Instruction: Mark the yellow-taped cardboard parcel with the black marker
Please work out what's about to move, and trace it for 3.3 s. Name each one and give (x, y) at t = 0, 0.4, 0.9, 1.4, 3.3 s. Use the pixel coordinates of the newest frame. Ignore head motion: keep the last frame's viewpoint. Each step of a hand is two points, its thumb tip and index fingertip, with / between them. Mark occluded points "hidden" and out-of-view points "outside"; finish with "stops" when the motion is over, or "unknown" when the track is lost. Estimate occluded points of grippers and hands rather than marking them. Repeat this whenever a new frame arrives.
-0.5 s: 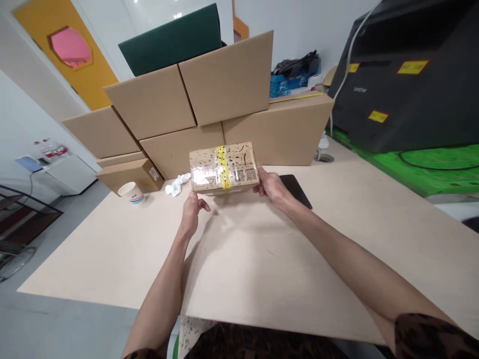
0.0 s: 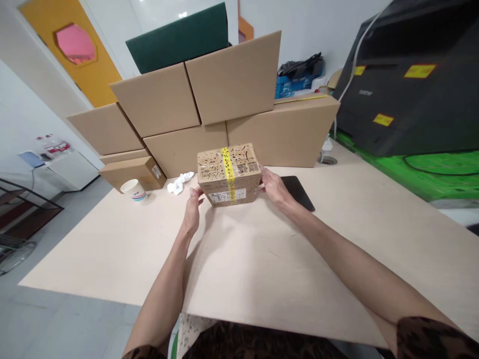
yellow-taped cardboard parcel: (228, 175) (223, 173) (221, 184) (233, 201) (219, 204)
left hand: (190, 187)/(209, 184) (182, 184)/(203, 179) (181, 182)/(203, 181) (199, 196)/(208, 194) (192, 193)/(200, 190)
right hand: (257, 162)/(249, 177) (256, 166)/(245, 165) (265, 166)/(253, 174) (263, 169)/(256, 176) (246, 184)/(242, 180)

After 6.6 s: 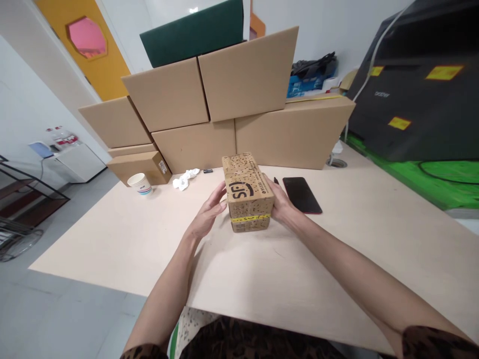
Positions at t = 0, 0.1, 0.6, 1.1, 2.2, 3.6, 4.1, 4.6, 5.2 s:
yellow-taped cardboard parcel: (246, 191) (248, 191) (243, 191) (229, 186) (246, 186) (243, 192) (238, 197) (240, 195) (228, 188)
left hand: (227, 203)/(228, 183) (230, 204)/(227, 183) (224, 195)/(220, 184) (213, 191)/(208, 180) (220, 194)/(216, 181) unknown
right hand: (261, 173)/(251, 177) (262, 171)/(250, 175) (267, 173)/(252, 175) (258, 175)/(251, 176) (265, 173)/(255, 176) (267, 166)/(263, 168) (257, 176)/(255, 176) (255, 180)/(253, 174) (247, 209)/(254, 162)

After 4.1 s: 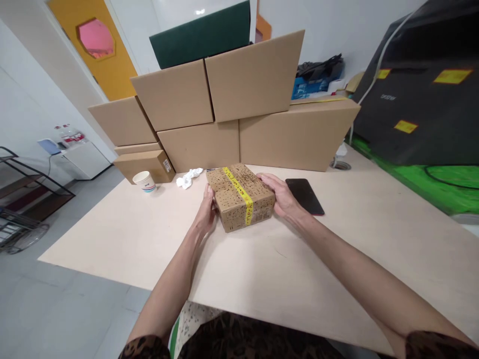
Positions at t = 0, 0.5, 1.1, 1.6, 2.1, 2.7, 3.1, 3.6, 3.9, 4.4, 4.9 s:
yellow-taped cardboard parcel: (240, 196) (243, 194) (231, 187) (230, 186) (235, 186) (226, 180) (230, 182) stops
black marker: (278, 182) (278, 182) (278, 182) (278, 182) (278, 182) (281, 190) (280, 181) (310, 165) (305, 174) stops
left hand: (212, 184)/(216, 179) (221, 199)/(218, 178) (189, 188)/(212, 179) (185, 191)/(207, 177) (227, 218)/(203, 174) (224, 208)/(197, 172) stops
right hand: (260, 176)/(258, 175) (257, 179)/(256, 174) (249, 207)/(258, 162) (248, 212)/(252, 163) (247, 206)/(255, 164) (287, 193)/(280, 197) (277, 184)/(277, 187) (291, 165)/(293, 165) (273, 175)/(283, 174) (269, 170)/(274, 176) (269, 172)/(277, 183)

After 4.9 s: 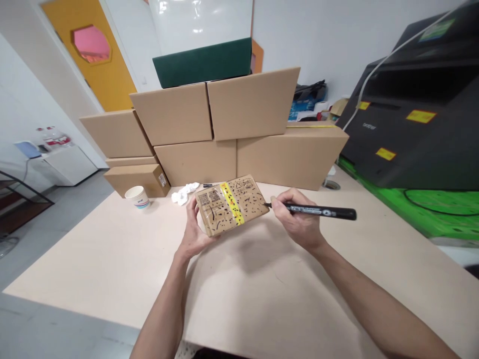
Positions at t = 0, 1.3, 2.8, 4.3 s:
yellow-taped cardboard parcel: (231, 205) (231, 205) (222, 214) (222, 196)
black marker: (311, 209) (315, 206) hidden (277, 195)
left hand: (223, 234)/(199, 194) (225, 236)/(199, 194) (193, 204)/(201, 197) unknown
right hand: (272, 200)/(280, 211) (277, 192)/(281, 201) (245, 205)/(235, 200) (264, 185)/(239, 183)

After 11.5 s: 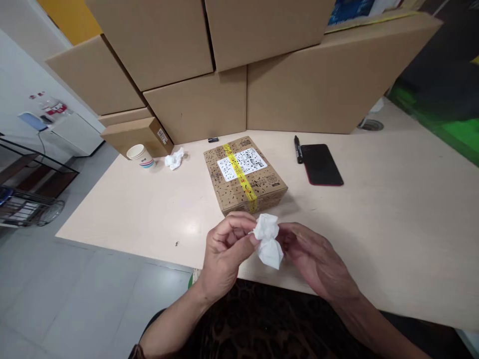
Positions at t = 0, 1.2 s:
crumpled white tissue: (268, 239) (278, 252)
left hand: (262, 233)/(258, 229) (275, 321)/(279, 272)
right hand: (294, 232)/(277, 228) (279, 282)/(279, 279)

